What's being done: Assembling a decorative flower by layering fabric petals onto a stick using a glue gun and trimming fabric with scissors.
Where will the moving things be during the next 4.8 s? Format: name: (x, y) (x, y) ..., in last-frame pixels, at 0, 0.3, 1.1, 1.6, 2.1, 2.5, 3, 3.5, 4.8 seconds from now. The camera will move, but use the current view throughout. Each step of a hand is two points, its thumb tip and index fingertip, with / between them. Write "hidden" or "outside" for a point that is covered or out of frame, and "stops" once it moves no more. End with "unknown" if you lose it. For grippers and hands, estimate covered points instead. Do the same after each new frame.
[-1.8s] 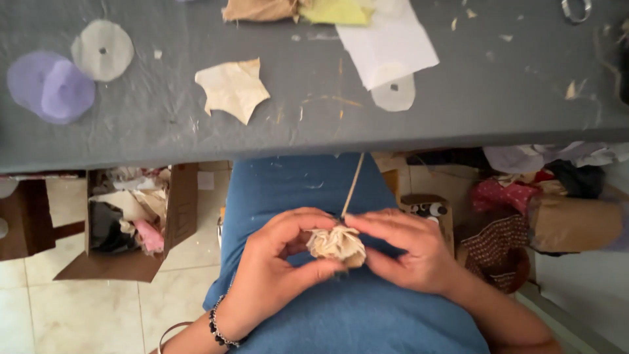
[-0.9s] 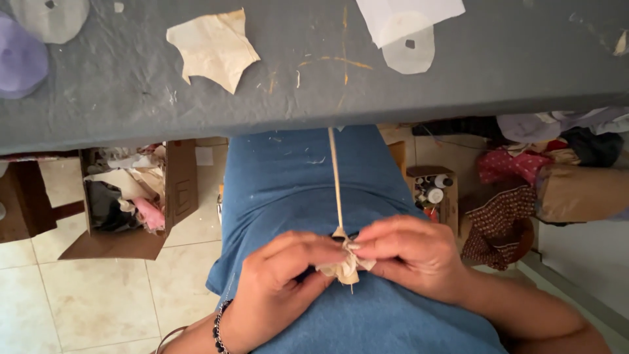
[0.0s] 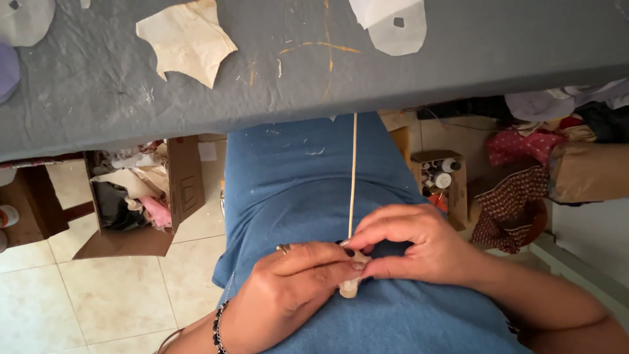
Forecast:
beige fabric flower on a wooden stick: (352, 273) (353, 277) (344, 210) (351, 209) (362, 187) (366, 177) (395, 167) (357, 210) (346, 208)
left hand: (343, 280)/(359, 266) (343, 284)/(360, 272) (330, 232)/(342, 186) (351, 219)/(348, 190) (375, 233)/(362, 164) (409, 237)/(396, 161) (415, 256)/(405, 149) (389, 220)/(379, 196) (376, 213)/(366, 193)
right hand: (361, 275)/(349, 242) (363, 285)/(351, 248) (368, 195)/(361, 194) (355, 204)/(358, 200) (374, 193)/(371, 165) (393, 203)/(375, 158) (387, 196)/(377, 153) (405, 261)/(414, 228) (373, 244)/(383, 250)

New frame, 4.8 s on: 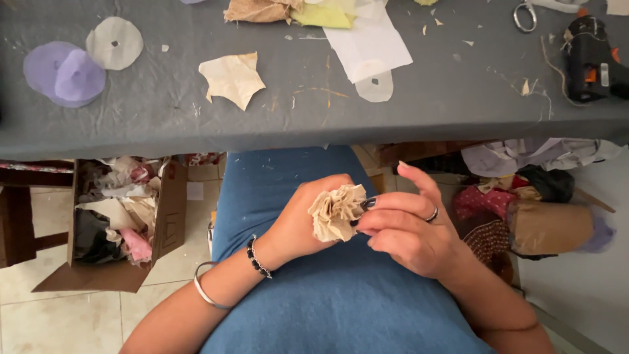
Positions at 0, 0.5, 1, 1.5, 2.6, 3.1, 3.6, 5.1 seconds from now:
beige fabric flower on a wooden stick: (336, 212) (338, 213) (338, 213) (346, 219) (344, 219) (366, 194) (370, 183) (335, 106)
left hand: (360, 222)/(352, 205) (360, 218)/(343, 212) (361, 222)/(348, 211) (366, 222)/(355, 208) (364, 228)/(356, 210) (352, 208)/(362, 194) (347, 197)/(359, 184) (354, 143)/(362, 127)
right hand: (359, 233)/(367, 241) (359, 247)/(370, 231) (355, 239)/(370, 225) (364, 211)/(388, 206) (366, 208)/(384, 190) (406, 202)/(407, 187) (364, 224)/(389, 205) (356, 179)/(341, 176)

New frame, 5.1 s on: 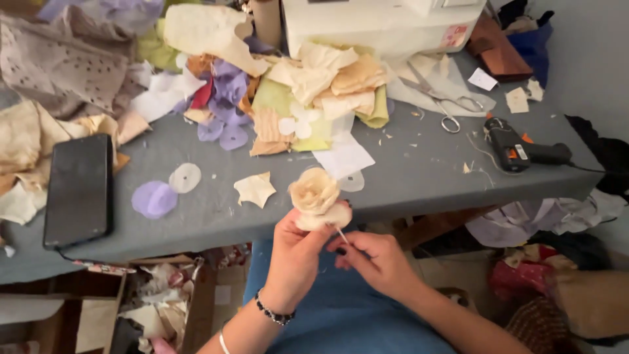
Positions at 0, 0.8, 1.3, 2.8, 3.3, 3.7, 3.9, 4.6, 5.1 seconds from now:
beige fabric flower on a wooden stick: (318, 200) (382, 156) (425, 159) (487, 156) (485, 153) (485, 154) (482, 152) (472, 150) (455, 157)
black hot glue gun: (511, 147) (511, 147) (511, 147) (574, 200) (579, 200) (570, 195) (578, 200) (574, 188) (601, 157)
left hand: (334, 222)/(339, 211) (386, 199)/(394, 190) (420, 200)/(423, 209) (472, 193)/(481, 193) (468, 190)/(479, 185) (470, 192)/(480, 187) (466, 191)/(479, 187) (459, 192)/(472, 193) (449, 195)/(464, 193)
right hand: (342, 250)/(333, 250) (427, 200)/(435, 184) (431, 207)/(422, 194) (549, 216)/(567, 185) (549, 213)/(573, 184) (549, 208)/(567, 181) (547, 216)/(573, 184) (539, 204)/(566, 180) (576, 175)/(589, 151)

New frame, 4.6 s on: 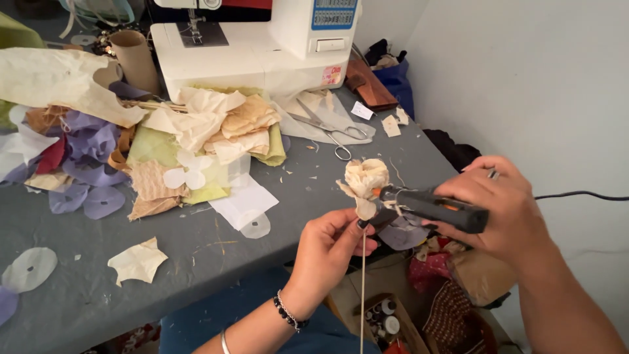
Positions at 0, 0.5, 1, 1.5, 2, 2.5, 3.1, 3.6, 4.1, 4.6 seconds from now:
beige fabric flower on a wooden stick: (365, 183) (351, 192) (333, 196) (325, 195) (317, 198) (316, 195) (320, 191) (298, 207) (249, 279) (237, 299)
black hot glue gun: (444, 208) (458, 177) (384, 164) stops
left hand: (360, 224)/(372, 222) (352, 230)/(365, 223) (336, 233)/(348, 228) (332, 236)/(342, 229) (325, 237)/(332, 238) (323, 238)/(334, 227) (323, 241)/(334, 230) (294, 258)/(304, 249) (232, 311)/(231, 325) (230, 324)/(228, 342)
right hand: (423, 226)/(437, 202) (445, 194)/(449, 172) (381, 192)/(389, 172) (366, 208)/(380, 199) (322, 221)/(319, 221) (335, 198)/(350, 198) (323, 219)/(366, 185) (301, 231)/(353, 200) (253, 340)/(253, 280) (263, 319)/(255, 292)

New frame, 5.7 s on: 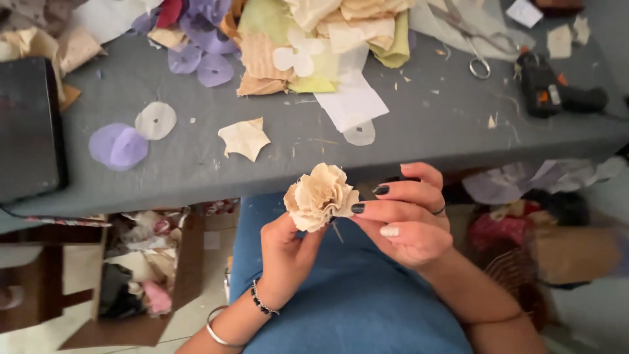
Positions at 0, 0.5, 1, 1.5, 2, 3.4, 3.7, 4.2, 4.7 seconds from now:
beige fabric flower on a wooden stick: (320, 198) (325, 196) (331, 195) (338, 194) stops
left hand: (324, 220)/(326, 216) (323, 219)/(323, 223) (325, 219)/(330, 219) (329, 218)/(330, 222) (330, 216)/(330, 214) (331, 215)/(326, 217) (328, 215)/(324, 218) (331, 214)/(321, 220) (326, 212)/(309, 229)
right hand: (356, 207)/(395, 227) (374, 218)/(377, 229) (354, 220)/(373, 231) (351, 225)/(389, 240) (348, 222)/(366, 240) (345, 222)/(372, 240) (354, 223)/(373, 240) (347, 240)/(385, 244) (354, 228)/(375, 241)

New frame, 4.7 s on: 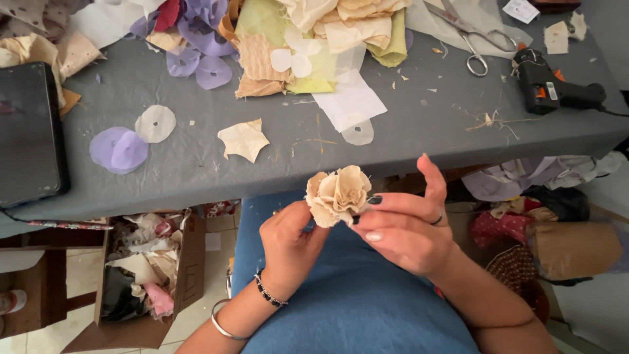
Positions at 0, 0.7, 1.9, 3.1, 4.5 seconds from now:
beige fabric flower on a wooden stick: (338, 196) (341, 199) (342, 203) (346, 205) (340, 222)
left hand: (326, 211)/(310, 228) (323, 212)/(315, 226) (324, 214)/(325, 208) (324, 213)/(322, 212) (318, 220)/(322, 216)
right hand: (355, 225)/(375, 238) (351, 229)/(385, 236) (365, 223)/(375, 234) (355, 244)/(390, 241) (370, 265)/(393, 254)

